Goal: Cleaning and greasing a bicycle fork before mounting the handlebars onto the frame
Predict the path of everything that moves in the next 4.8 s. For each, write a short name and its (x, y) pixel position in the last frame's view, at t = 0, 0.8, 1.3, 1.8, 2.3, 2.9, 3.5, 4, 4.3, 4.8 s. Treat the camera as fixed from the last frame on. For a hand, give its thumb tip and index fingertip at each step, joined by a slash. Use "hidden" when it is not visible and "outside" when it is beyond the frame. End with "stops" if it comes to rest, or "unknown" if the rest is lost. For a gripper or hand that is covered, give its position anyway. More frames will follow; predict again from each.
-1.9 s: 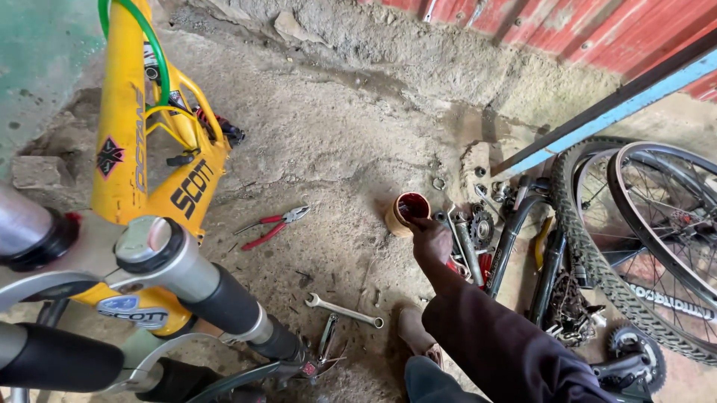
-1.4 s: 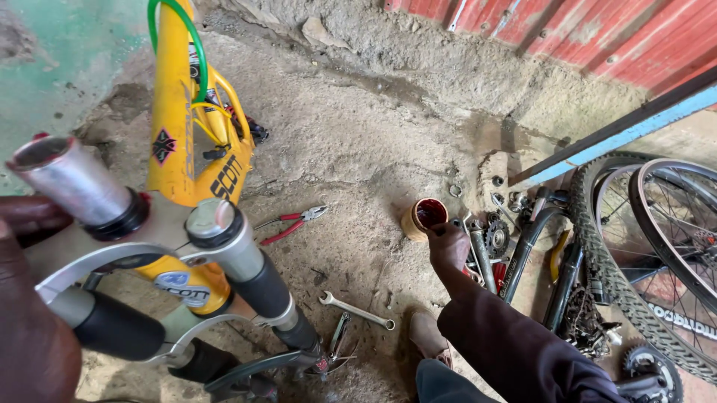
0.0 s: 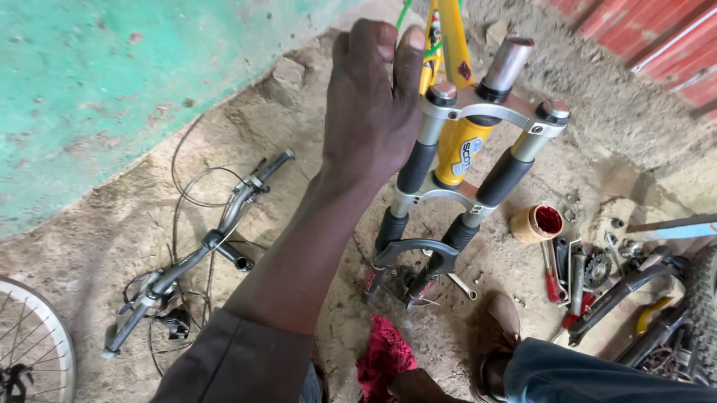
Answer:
red cloth rag: hidden (526, 345) (484, 311) (494, 315) (503, 283) (537, 246) (444, 138) (587, 251) (565, 220) (649, 124)
left hand: (411, 35)/(392, 40) (495, 286)/(504, 271) (500, 238)/(502, 248) (524, 242)/(503, 246) (452, 233)/(449, 218) (505, 198)/(509, 218) (429, 39)/(437, 33) outside (614, 87)/(634, 86) (508, 110)/(467, 71)

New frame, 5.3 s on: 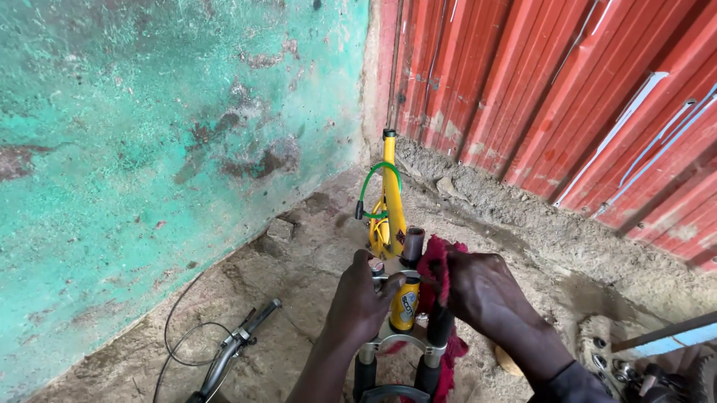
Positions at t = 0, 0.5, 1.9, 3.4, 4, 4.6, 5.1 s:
red cloth rag: (439, 280) (424, 260) (438, 300) (506, 313) (360, 330) (404, 250) (410, 253)
left hand: (403, 276)/(377, 261) (394, 286)/(384, 252) (406, 277)/(383, 261) (432, 296)/(433, 304) (349, 309)/(345, 309) (415, 254)/(409, 249) (433, 261)/(410, 251)
right hand: (443, 278)/(453, 286) (422, 295)/(412, 280) (419, 274)/(455, 283) (547, 251)/(541, 321) (411, 358)/(413, 340) (489, 247)/(465, 275) (450, 264)/(452, 286)

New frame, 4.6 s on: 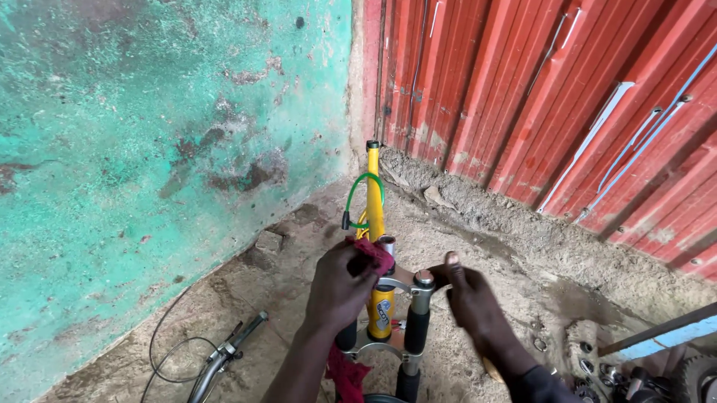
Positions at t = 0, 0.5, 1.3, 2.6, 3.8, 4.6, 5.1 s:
red cloth rag: (370, 260) (379, 263) (366, 277) (377, 287) (389, 285) (322, 286) (345, 316)
left hand: (380, 264)/(376, 259) (400, 270)/(379, 261) (383, 289)/(381, 268) (363, 299)/(375, 278) (375, 298)/(388, 283) (297, 237)/(302, 235) (338, 258)/(335, 279)
right hand: (449, 256)/(431, 284) (414, 273)/(419, 295) (416, 274)/(415, 295) (429, 255)/(406, 265) (391, 279)/(381, 266) (416, 237)/(407, 241) (369, 309)/(372, 310)

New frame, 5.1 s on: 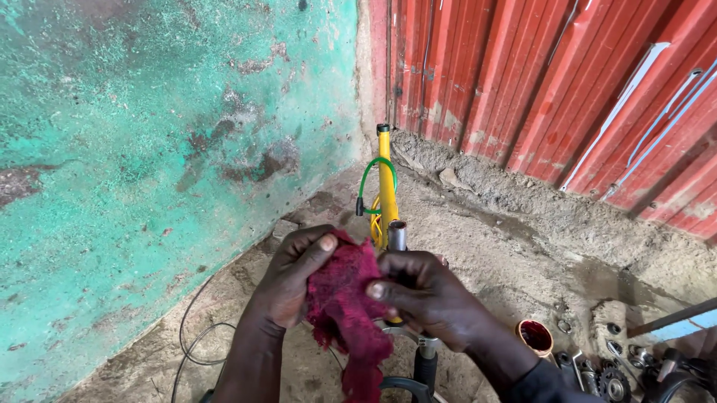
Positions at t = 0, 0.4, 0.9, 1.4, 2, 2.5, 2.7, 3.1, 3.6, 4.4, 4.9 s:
red cloth rag: (347, 302) (553, 281) (440, 277) (449, 297) (448, 285) (445, 294) (442, 302) (439, 294) (442, 306) (433, 288) (425, 299)
left hand: (338, 243)/(337, 265) (357, 236)/(358, 237) (390, 249)/(386, 238) (392, 251)/(388, 241) (392, 252)/(388, 242) (389, 252)/(385, 242) (390, 254)/(385, 244) (390, 252)/(379, 237) stops
right hand: (371, 294)/(375, 296) (556, 200)/(535, 168) (418, 241)/(406, 236) (414, 244)/(410, 241) (421, 239)/(422, 240) (404, 243)/(407, 234) (400, 246)/(398, 241) (397, 244)/(392, 235) (410, 249)/(404, 249) (414, 259)/(411, 261) (403, 267)/(391, 266)

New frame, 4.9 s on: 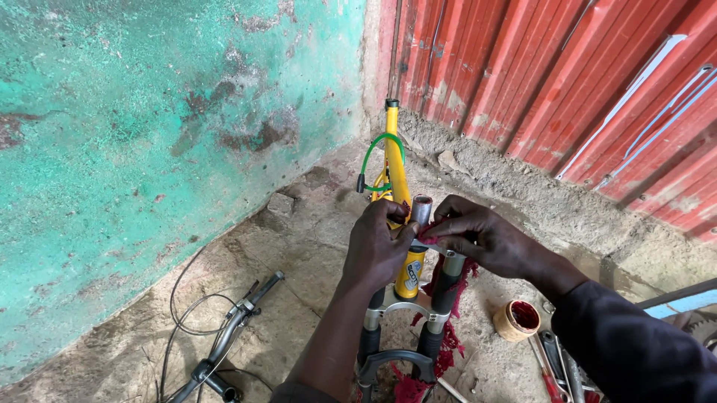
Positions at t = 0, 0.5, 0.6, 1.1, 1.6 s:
red cloth rag: (457, 274) (433, 234) (426, 233) (486, 242) (541, 334)
left hand: (415, 225)/(402, 214) (391, 216)/(402, 216) (389, 217)/(401, 217) (397, 210)/(393, 210) (527, 373)/(525, 348)
right hand: (436, 241)/(421, 240) (437, 251)/(426, 248) (431, 246)/(416, 242) (523, 201)/(512, 207) (563, 277)/(552, 285)

